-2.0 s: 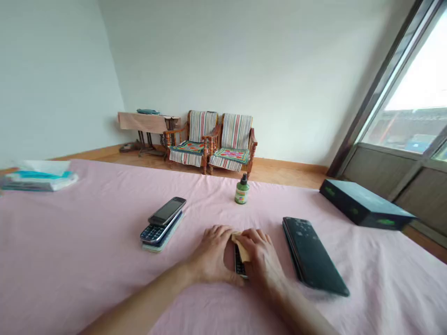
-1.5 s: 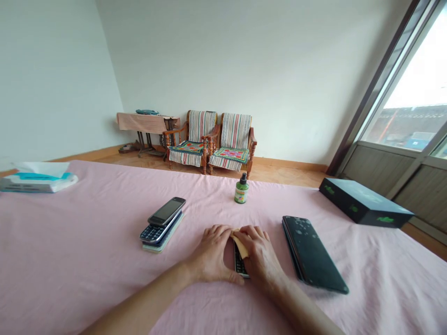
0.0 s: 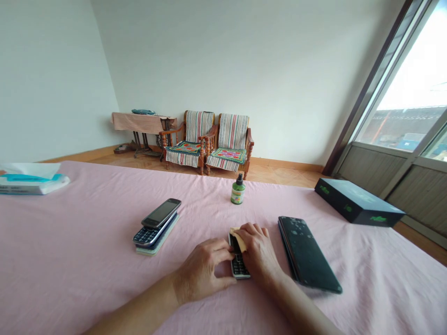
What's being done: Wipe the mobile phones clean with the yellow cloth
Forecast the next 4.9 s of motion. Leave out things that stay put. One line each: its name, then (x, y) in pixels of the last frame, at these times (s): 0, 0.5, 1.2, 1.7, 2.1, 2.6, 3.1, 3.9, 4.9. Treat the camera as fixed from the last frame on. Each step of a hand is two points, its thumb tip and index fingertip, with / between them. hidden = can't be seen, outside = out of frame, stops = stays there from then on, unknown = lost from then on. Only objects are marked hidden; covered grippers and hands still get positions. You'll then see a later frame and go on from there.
yellow cloth: (239, 240) (245, 241) (250, 253) (250, 258) (240, 263) (245, 269) (244, 265) (247, 260) (243, 273)
left hand: (233, 284)/(239, 267) (234, 284)/(239, 265) (235, 281)/(241, 264) (235, 287)/(234, 232) (236, 288)/(240, 239) stops
right hand: (244, 244)/(232, 238) (248, 244)/(238, 246) (252, 255)/(248, 265) (254, 262)/(249, 270) (245, 262)/(236, 269) (244, 269)/(238, 278) (245, 261)/(238, 272) (247, 258)/(239, 263) (247, 273)/(238, 287)

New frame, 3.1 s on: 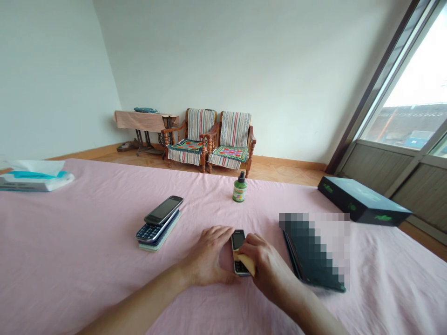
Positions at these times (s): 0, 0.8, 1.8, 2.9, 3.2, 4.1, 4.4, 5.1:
yellow cloth: (245, 262) (249, 257) (245, 269) (250, 271) (251, 271) (252, 260) stops
right hand: (247, 258)/(240, 268) (249, 255)/(241, 259) (248, 270)/(239, 283) (250, 271)/(244, 285) (249, 270)/(244, 286) (252, 261)/(244, 269) (252, 259)/(247, 270) (248, 255)/(251, 275)

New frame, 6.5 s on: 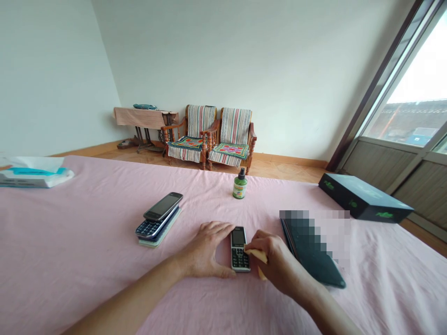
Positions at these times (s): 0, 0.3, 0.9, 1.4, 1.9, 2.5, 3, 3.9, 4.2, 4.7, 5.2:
yellow cloth: (258, 255) (259, 257) (261, 259) (259, 259) (258, 257) (254, 259) (250, 261) (246, 260) (260, 258) (258, 260) (249, 262)
right hand: (252, 252)/(252, 268) (253, 256)/(253, 272) (258, 263)/(249, 271) (259, 266)/(249, 275) (256, 261)/(246, 268) (255, 263)/(244, 272) (250, 262)/(242, 273) (246, 261)/(239, 272) (258, 261)/(248, 269) (257, 265)/(245, 274) (248, 266)/(241, 276)

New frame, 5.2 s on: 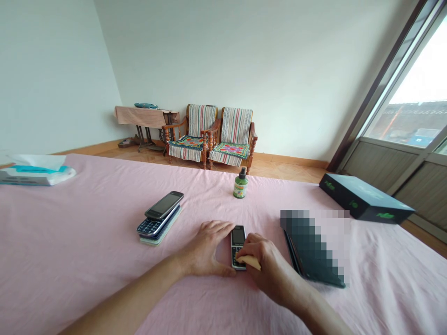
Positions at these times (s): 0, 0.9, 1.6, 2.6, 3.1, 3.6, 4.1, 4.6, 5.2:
yellow cloth: (249, 262) (244, 263) (257, 258) (253, 264) (258, 260) (254, 262) (248, 264) (254, 261) (264, 259)
right hand: (248, 265)/(241, 275) (243, 265)/(233, 274) (260, 264)/(246, 270) (253, 266)/(245, 280) (258, 266)/(244, 273) (254, 266)/(242, 276) (248, 266)/(236, 275) (250, 266)/(239, 275) (264, 263)/(253, 272)

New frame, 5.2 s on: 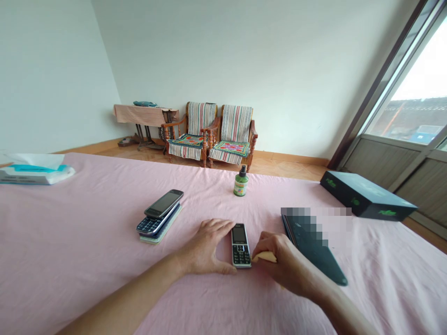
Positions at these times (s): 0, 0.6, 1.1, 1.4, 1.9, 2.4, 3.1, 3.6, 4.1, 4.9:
yellow cloth: (265, 257) (257, 264) (258, 261) (251, 263) (258, 260) (264, 261) (267, 262) (254, 272) (253, 272) (256, 260)
right hand: (265, 262)/(254, 271) (258, 268)/(245, 280) (257, 266)/(240, 274) (251, 267)/(237, 274) (257, 266)/(239, 273) (263, 267)/(246, 274) (266, 270)/(255, 281) (243, 265)/(257, 288) (241, 266)/(252, 289) (257, 264)/(239, 271)

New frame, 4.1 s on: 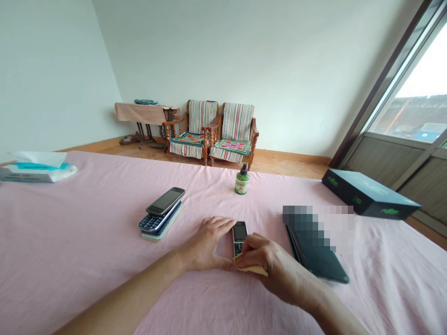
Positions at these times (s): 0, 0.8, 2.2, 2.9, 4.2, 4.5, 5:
yellow cloth: (254, 269) (257, 257) (249, 257) (262, 256) (262, 260) (257, 251) (257, 252)
right hand: (243, 263)/(253, 286) (258, 261)/(241, 268) (246, 256)/(238, 270) (259, 260)/(244, 268) (258, 262)/(248, 268) (255, 250)/(246, 258) (255, 252)/(245, 260)

